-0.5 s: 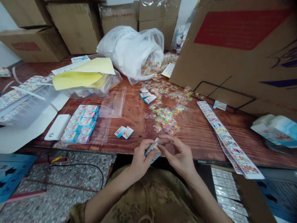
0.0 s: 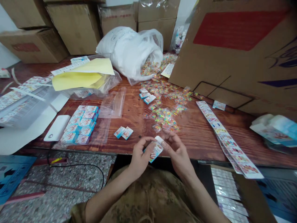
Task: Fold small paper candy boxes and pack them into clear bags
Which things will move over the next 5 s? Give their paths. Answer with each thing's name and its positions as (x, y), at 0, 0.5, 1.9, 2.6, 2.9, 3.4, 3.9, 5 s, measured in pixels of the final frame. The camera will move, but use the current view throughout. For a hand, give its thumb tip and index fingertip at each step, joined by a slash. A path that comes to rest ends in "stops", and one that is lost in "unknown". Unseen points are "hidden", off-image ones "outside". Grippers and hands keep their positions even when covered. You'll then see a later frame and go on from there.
small blue and white candy box: (155, 149) (157, 150) (155, 148) (156, 147) (156, 148) (156, 149) (154, 150) (147, 141)
small clear packet of colorful candy: hidden hidden hidden hidden hidden (157, 142) (159, 144) (166, 135)
left hand: (155, 142)/(155, 143) (154, 144)/(156, 139) (151, 141)/(151, 140) (152, 142)/(151, 142) (152, 142)/(152, 141) (152, 142)/(152, 141) (155, 144)/(158, 138) (150, 138)/(150, 134)
right hand: (162, 142)/(163, 132) (159, 142)/(158, 140) (161, 143)/(159, 141) (164, 139)/(163, 143) (163, 140)/(162, 142) (161, 142)/(160, 144) (158, 143)/(159, 143) (163, 134)/(162, 135)

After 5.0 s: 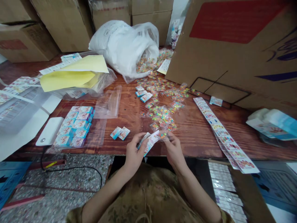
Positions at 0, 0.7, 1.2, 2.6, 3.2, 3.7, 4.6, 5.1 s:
small blue and white candy box: (144, 142) (142, 136) (144, 139) (144, 134) (145, 134) (144, 135) (136, 135) (134, 134)
small printed sticker card: (153, 139) (156, 133) (156, 133) (152, 135) (152, 135) (152, 134) (146, 133) (144, 132)
small clear packet of colorful candy: (163, 135) (167, 132) (166, 132) (160, 134) (161, 135) (162, 135) (159, 140) (155, 137)
left hand: (147, 139)/(146, 134) (140, 138)/(139, 133) (142, 139)/(142, 136) (159, 137)/(149, 128) (159, 137)/(150, 131) (157, 136)/(149, 129) (145, 133)/(141, 131) (143, 132)/(139, 130)
right hand: (160, 134)/(159, 135) (162, 130)/(161, 131) (162, 131)/(162, 132) (158, 132)/(157, 134) (158, 132)/(158, 135) (158, 133)/(156, 136) (160, 133)/(160, 132) (170, 128)/(161, 128)

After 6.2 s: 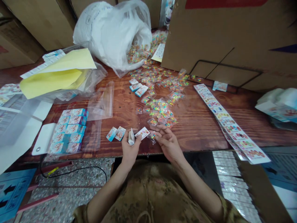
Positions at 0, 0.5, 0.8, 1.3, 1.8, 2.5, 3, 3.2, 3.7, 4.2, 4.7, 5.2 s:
small blue and white candy box: (131, 137) (135, 141) (146, 140) (152, 144) (151, 142) (150, 142) (149, 142) (149, 143) (152, 142) (151, 139) (152, 135) (150, 141)
small printed sticker card: (142, 133) (146, 136) (161, 128) (154, 142) hidden hidden hidden hidden hidden hidden hidden hidden
left hand: (141, 134)/(137, 132) (145, 137)/(141, 134) (151, 144)/(147, 133) (149, 146)/(152, 135) (150, 146)/(150, 133) (150, 144)/(149, 133) (153, 144)/(150, 133) (152, 144)/(150, 136) (155, 141)/(152, 134) (153, 140)/(148, 131) (152, 135)/(149, 129) (147, 135)/(146, 130)
right hand: (155, 136)/(158, 127) (154, 133)/(152, 131) (164, 129)/(163, 130) (157, 144)/(152, 144) (160, 134)/(159, 123) (156, 139)/(150, 128) (156, 138)/(153, 125) (155, 140)/(149, 131) (158, 137)/(158, 139) (163, 137)/(156, 133) (161, 132)/(164, 121) (155, 134)/(153, 136)

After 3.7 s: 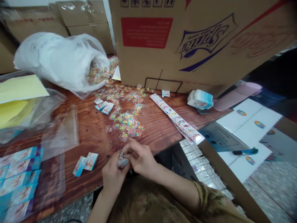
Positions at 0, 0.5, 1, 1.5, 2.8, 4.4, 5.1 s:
small blue and white candy box: (123, 161) (122, 158) (121, 154) (121, 160) (119, 166) (26, 206) (13, 215)
left hand: (127, 158)/(123, 151) (126, 157)/(119, 150) (122, 154)/(119, 148) (117, 156)/(116, 150) (112, 158)/(114, 152) outside outside
right hand: (126, 154)/(125, 156) (129, 153)/(122, 152) (127, 148)/(129, 136) (122, 153)/(122, 154) (120, 166)/(118, 159) (29, 215)/(31, 201) (25, 214)/(26, 207)

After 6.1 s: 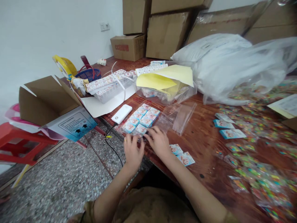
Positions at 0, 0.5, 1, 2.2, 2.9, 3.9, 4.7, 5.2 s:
small blue and white candy box: (175, 149) (175, 148) (178, 148) (172, 143) (157, 138) (144, 132) (138, 134) (137, 133)
left hand: (141, 139)/(141, 138) (172, 156)/(178, 147) (188, 156)/(178, 149) (173, 156)/(169, 153) (142, 138)/(141, 137) (142, 140)/(143, 143) (139, 139)/(135, 135) (141, 139)/(138, 135)
right hand: (145, 134)/(146, 132) (188, 152)/(186, 150) outside (175, 148)/(173, 141) (159, 142)/(157, 139) (145, 137)/(145, 133) (144, 141)/(139, 133) (145, 141)/(138, 131)

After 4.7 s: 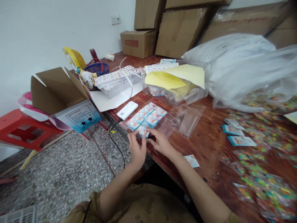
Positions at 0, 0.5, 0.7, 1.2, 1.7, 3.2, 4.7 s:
small blue and white candy box: (192, 161) (192, 161) (191, 161) (190, 161) (173, 141) (152, 130) (158, 125)
left hand: (143, 136)/(140, 132) (145, 137)/(143, 132) (144, 136)/(142, 134) (145, 135)/(139, 132) (144, 136)/(139, 133) (142, 137)/(140, 135) (169, 145)/(166, 141)
right hand: (147, 138)/(143, 130) (148, 138)/(142, 128) (168, 138)/(162, 134) (195, 165)/(188, 156) (183, 147)/(168, 143) (153, 135)/(149, 130) (267, 152)/(262, 148)

